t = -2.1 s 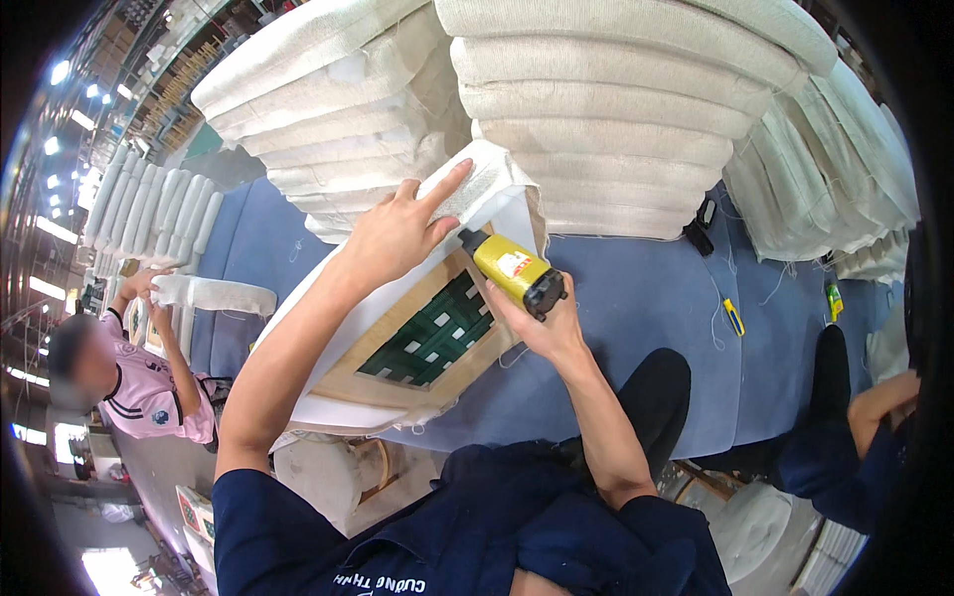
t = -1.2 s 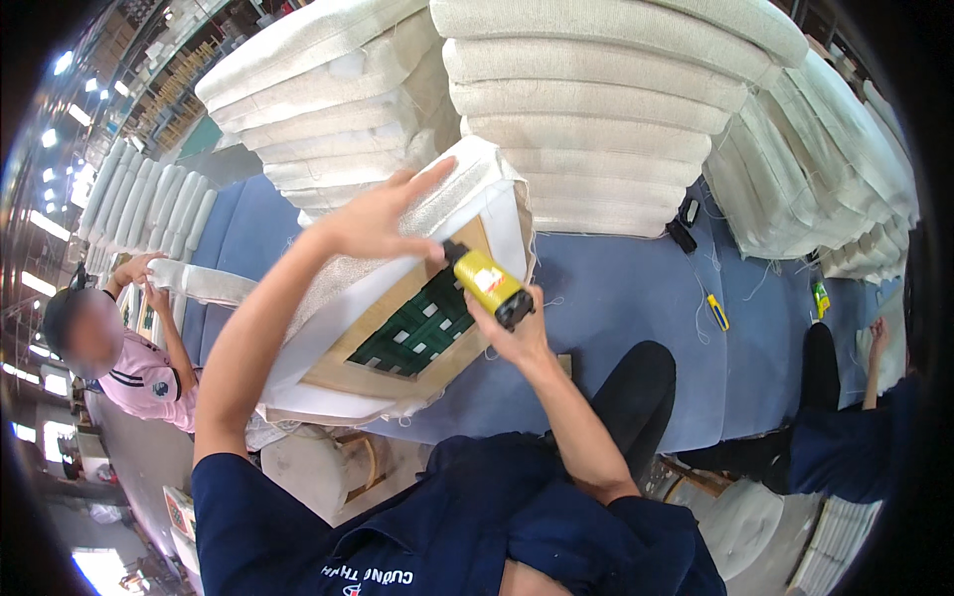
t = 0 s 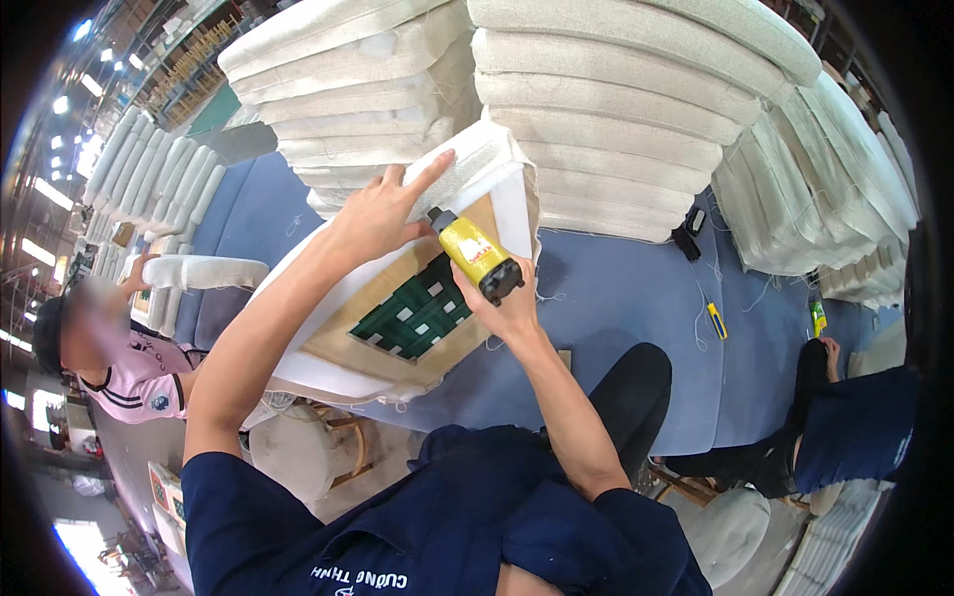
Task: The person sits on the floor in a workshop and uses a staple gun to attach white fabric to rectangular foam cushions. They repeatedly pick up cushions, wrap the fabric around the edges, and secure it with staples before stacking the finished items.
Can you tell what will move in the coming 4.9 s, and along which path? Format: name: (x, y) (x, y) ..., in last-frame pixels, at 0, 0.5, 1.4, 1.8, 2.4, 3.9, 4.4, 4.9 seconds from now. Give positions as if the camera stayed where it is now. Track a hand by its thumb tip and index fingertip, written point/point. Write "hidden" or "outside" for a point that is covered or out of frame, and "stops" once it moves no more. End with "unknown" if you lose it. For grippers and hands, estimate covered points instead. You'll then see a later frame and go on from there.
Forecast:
white seat cushion with wooden frame and green webbing: (405, 283) (387, 273) (389, 290) (383, 281) (373, 292) (372, 294) (376, 293) (370, 300)
yellow and black staple gun: (475, 255) (443, 277) (441, 274) (448, 291) (419, 308) (416, 325) (404, 322) (398, 356)
left hand: (423, 228)/(455, 155) (381, 184)/(388, 158) (387, 248)/(417, 170) (378, 230)/(363, 165) (350, 248)/(343, 199) (345, 298)/(337, 234) (347, 311)/(346, 237) (320, 302)/(318, 258)
right hand: (450, 280)/(466, 253) (428, 304)/(446, 279) (420, 297)/(434, 275) (432, 318)/(450, 289) (409, 333)/(417, 306) (402, 354)/(407, 324) (395, 345)/(405, 328) (389, 373)/(390, 354)

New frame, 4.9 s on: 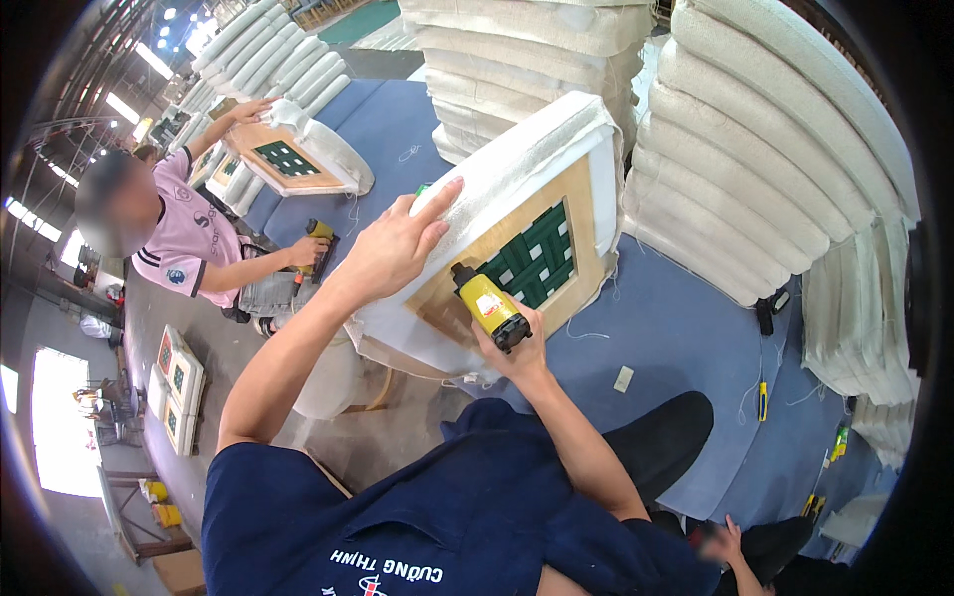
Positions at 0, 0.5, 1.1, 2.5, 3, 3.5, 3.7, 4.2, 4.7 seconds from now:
yellow and black staple gun: (490, 307) (501, 281) (481, 321) (472, 342) (460, 341) (462, 357) (467, 357) (448, 369) (490, 367)
left hand: (439, 223)/(451, 181) (441, 254)/(465, 190) (409, 213)/(421, 181) (403, 263)/(407, 219) (402, 307)/(423, 234) (366, 254)/(383, 229) (388, 292)/(389, 243) (390, 329)/(400, 250) (392, 340)/(394, 251)
right hand: (475, 320)/(483, 302) (483, 302)/(497, 285) (469, 334)/(478, 316) (463, 364)/(468, 327) (456, 360)/(461, 332) (457, 379)/(464, 343) (458, 377)/(466, 343) (437, 390)/(444, 353) (470, 385)/(480, 360)

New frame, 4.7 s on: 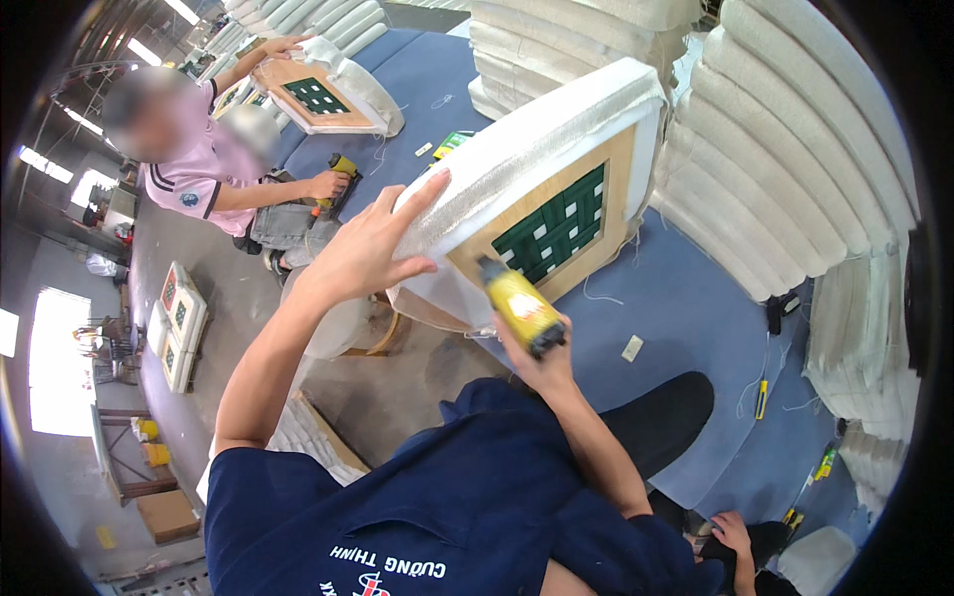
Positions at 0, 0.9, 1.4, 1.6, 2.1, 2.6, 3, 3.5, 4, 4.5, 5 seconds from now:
white seat cushion with wooden frame and green webbing: (529, 191) (626, 235) (635, 249) (652, 263) (655, 279) (647, 268) (654, 278) (667, 279) (671, 273) (645, 261) (642, 276)
yellow and black staple gun: (522, 307) (674, 345) stops
left hand: (425, 268)/(442, 177) (562, 355)/(574, 249) (617, 301)/(603, 212) (641, 305)/(634, 219) (636, 316)/(637, 229) (603, 261)/(625, 215) (623, 262)/(626, 226) (633, 272)/(635, 226) (662, 214)/(678, 181) (708, 113)/(710, 117) (711, 107)/(713, 114)
right hand: (495, 326)/(508, 303) (639, 273)/(667, 226) (683, 225)/(684, 180) (741, 124)/(714, 108) (723, 215)/(713, 188) (749, 347)/(723, 268) (702, 295)/(689, 255) (748, 322)/(706, 256) (699, 335)/(693, 280) (717, 220)/(710, 189) (747, 136)/(722, 130)

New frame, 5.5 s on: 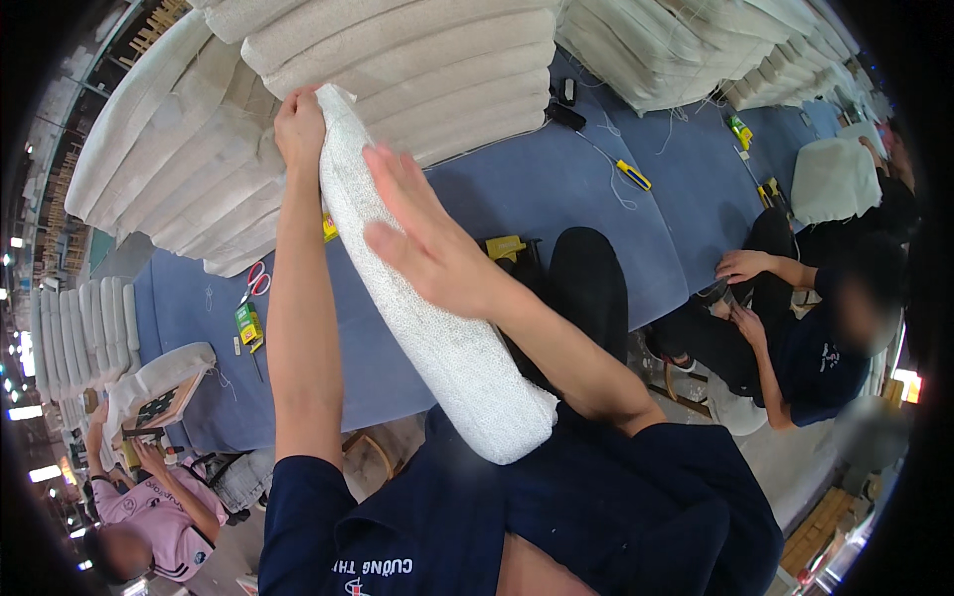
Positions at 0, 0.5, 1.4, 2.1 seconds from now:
white seat cushion with wooden frame and green webbing: (410, 298) (400, 258) (427, 263) (398, 310)
left hand: (306, 94)/(315, 88) (305, 122)/(316, 94) (444, 368)/(499, 332) (454, 430)/(475, 429)
right hand: (364, 240)/(373, 156) (462, 458)/(414, 343) (509, 310)/(473, 287) (485, 375)/(460, 321)

